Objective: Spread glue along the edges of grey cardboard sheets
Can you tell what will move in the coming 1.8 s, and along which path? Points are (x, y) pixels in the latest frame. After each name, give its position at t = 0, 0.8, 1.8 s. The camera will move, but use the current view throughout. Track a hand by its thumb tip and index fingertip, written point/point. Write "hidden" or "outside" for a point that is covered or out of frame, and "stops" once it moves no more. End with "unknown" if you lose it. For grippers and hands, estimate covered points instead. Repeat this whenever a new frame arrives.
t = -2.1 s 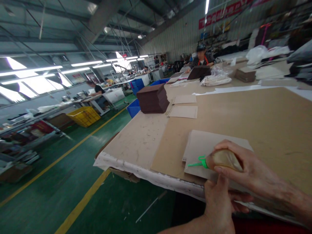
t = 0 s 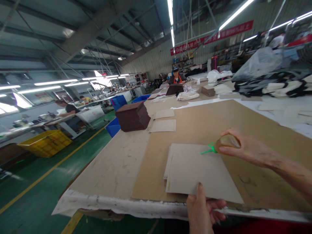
glue bottle with green nozzle: (226, 144) (202, 144) (258, 157)
right hand: (218, 147)/(221, 141) (197, 147)/(199, 140) (252, 158)/(249, 151)

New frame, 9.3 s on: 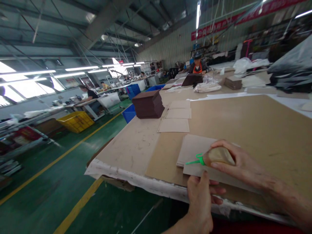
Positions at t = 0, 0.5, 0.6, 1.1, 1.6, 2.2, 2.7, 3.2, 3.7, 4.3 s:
glue bottle with green nozzle: (217, 158) (218, 165) (217, 161) (211, 141) (211, 134) (214, 152) (220, 153) (213, 135) (261, 137) (219, 133)
right hand: (213, 162)/(212, 151) (212, 167)/(210, 156) (212, 164)/(211, 154) (205, 143)/(208, 138) (204, 135)/(208, 131) (208, 154)/(208, 145) (216, 155)/(214, 146) (208, 138)/(210, 131) (249, 140)/(254, 134) (215, 137)/(218, 130)

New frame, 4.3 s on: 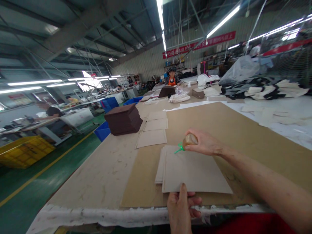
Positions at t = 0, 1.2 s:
glue bottle with green nozzle: (190, 142) (246, 154)
right hand: (186, 147)/(188, 139) (240, 158)/(238, 147)

